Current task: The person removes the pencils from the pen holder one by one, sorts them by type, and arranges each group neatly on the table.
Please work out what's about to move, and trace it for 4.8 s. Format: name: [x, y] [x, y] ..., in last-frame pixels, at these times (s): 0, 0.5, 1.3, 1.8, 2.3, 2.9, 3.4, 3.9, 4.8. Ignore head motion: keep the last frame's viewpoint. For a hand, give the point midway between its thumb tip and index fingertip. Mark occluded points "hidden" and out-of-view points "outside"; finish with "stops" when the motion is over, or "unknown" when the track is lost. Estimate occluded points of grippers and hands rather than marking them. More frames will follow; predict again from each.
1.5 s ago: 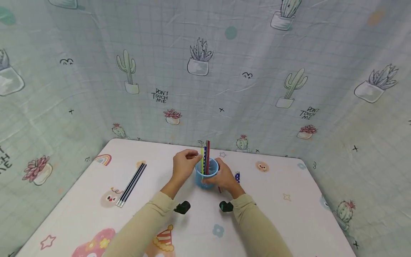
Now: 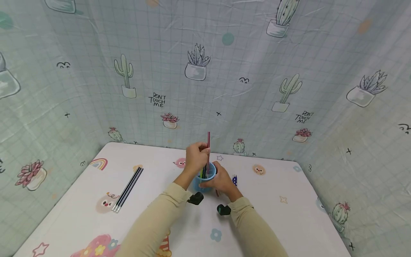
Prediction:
red pencil: [208, 156] [204, 146] [177, 150] [156, 157] [143, 170] [137, 182] [136, 184] [134, 186] [133, 187]
left hand: [208, 148] [204, 138] [177, 140] [157, 150] [146, 163] [139, 175] [138, 179] [136, 181] [138, 176]

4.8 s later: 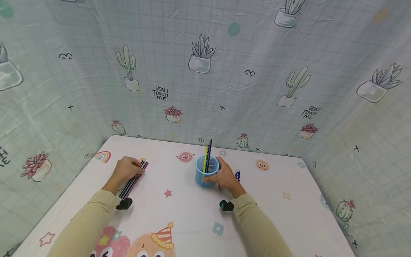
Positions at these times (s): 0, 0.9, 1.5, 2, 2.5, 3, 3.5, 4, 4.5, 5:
left hand: [141, 170] [179, 163] [199, 160] [206, 164] stops
right hand: [205, 171] [205, 171] [205, 171] [205, 170] [206, 169] [217, 156] [206, 150] [203, 150] [206, 149] [203, 152]

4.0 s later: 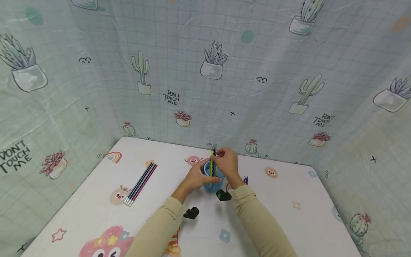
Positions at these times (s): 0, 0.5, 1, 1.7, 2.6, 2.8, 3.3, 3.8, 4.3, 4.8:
neon yellow pen: [211, 166] [213, 167] [214, 168] [220, 162] [255, 156] [258, 159] [259, 174] [256, 187] [253, 196] [251, 197]
right hand: [212, 156] [215, 155] [213, 157] [224, 147] [258, 139] [260, 144] [259, 157] [255, 170] [252, 179] [251, 182]

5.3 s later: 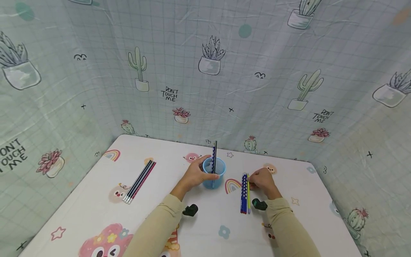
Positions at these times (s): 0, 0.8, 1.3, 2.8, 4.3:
left hand: [214, 166] [214, 166] [214, 166] [214, 167] [213, 154]
right hand: [248, 180] [248, 179] [241, 176] [213, 171] [212, 171]

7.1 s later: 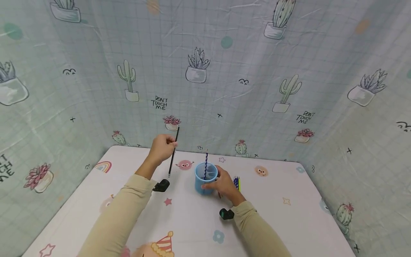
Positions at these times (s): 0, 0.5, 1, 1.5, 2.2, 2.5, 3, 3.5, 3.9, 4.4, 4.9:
black pencil: [174, 151] [156, 159] [148, 169] [144, 179] [140, 184] [138, 185] [136, 188] stops
left hand: [175, 143] [158, 150] [150, 162] [146, 173] [142, 178] [141, 180] [139, 182] [142, 179] [157, 175] [183, 170] [201, 169]

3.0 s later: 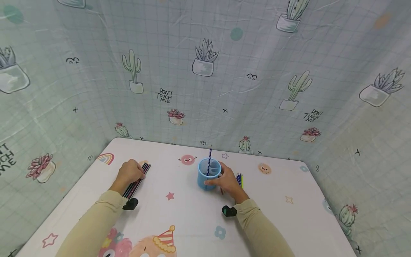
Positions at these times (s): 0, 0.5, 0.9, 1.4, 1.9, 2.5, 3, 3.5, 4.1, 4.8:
left hand: [141, 177] [144, 174] [160, 170] [187, 167] [205, 166] stops
right hand: [207, 173] [207, 173] [207, 172] [206, 172] [206, 172] [209, 171] [215, 154] [207, 152] [205, 153] [209, 146]

